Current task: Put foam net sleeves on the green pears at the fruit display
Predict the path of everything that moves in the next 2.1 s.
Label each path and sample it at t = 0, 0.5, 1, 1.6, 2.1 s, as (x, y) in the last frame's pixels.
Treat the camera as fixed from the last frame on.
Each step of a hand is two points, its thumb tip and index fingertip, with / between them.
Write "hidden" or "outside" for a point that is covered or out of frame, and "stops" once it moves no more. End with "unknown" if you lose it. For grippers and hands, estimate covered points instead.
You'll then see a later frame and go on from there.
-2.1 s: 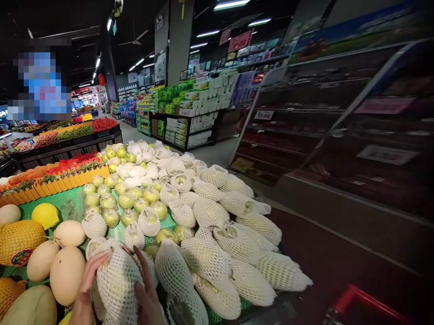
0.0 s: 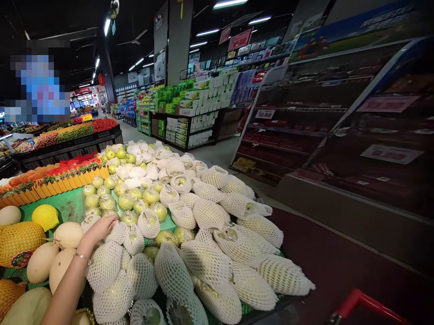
white foam net sleeve: hidden hidden hidden (141, 290) (122, 274)
left hand: (116, 221)/(116, 228) (124, 218)/(123, 221) (151, 324)/outside (129, 306)/(123, 290) (101, 298)/(106, 296)

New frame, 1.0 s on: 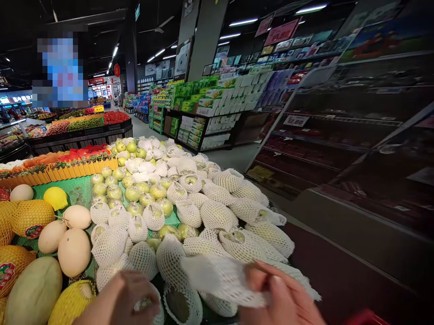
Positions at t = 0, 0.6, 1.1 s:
white foam net sleeve: hidden (148, 268) (129, 254)
left hand: (154, 298)/(160, 301) (134, 281)/(129, 267) (108, 271)/(113, 270)

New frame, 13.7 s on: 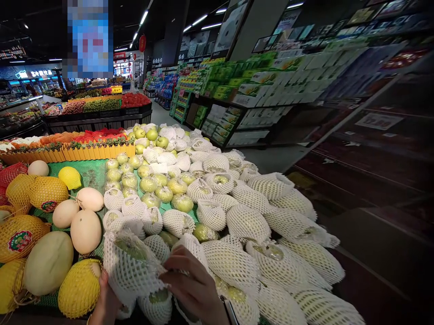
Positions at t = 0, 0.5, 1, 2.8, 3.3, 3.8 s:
green pear in white foam net: (131, 267) (124, 273) (142, 265) (167, 257) (170, 199) (170, 199)
right hand: (170, 280)/(160, 281) (157, 273)/(149, 267) (161, 253)/(150, 227) (173, 284)/(185, 230) (165, 204)/(173, 182) (167, 203)/(175, 184)

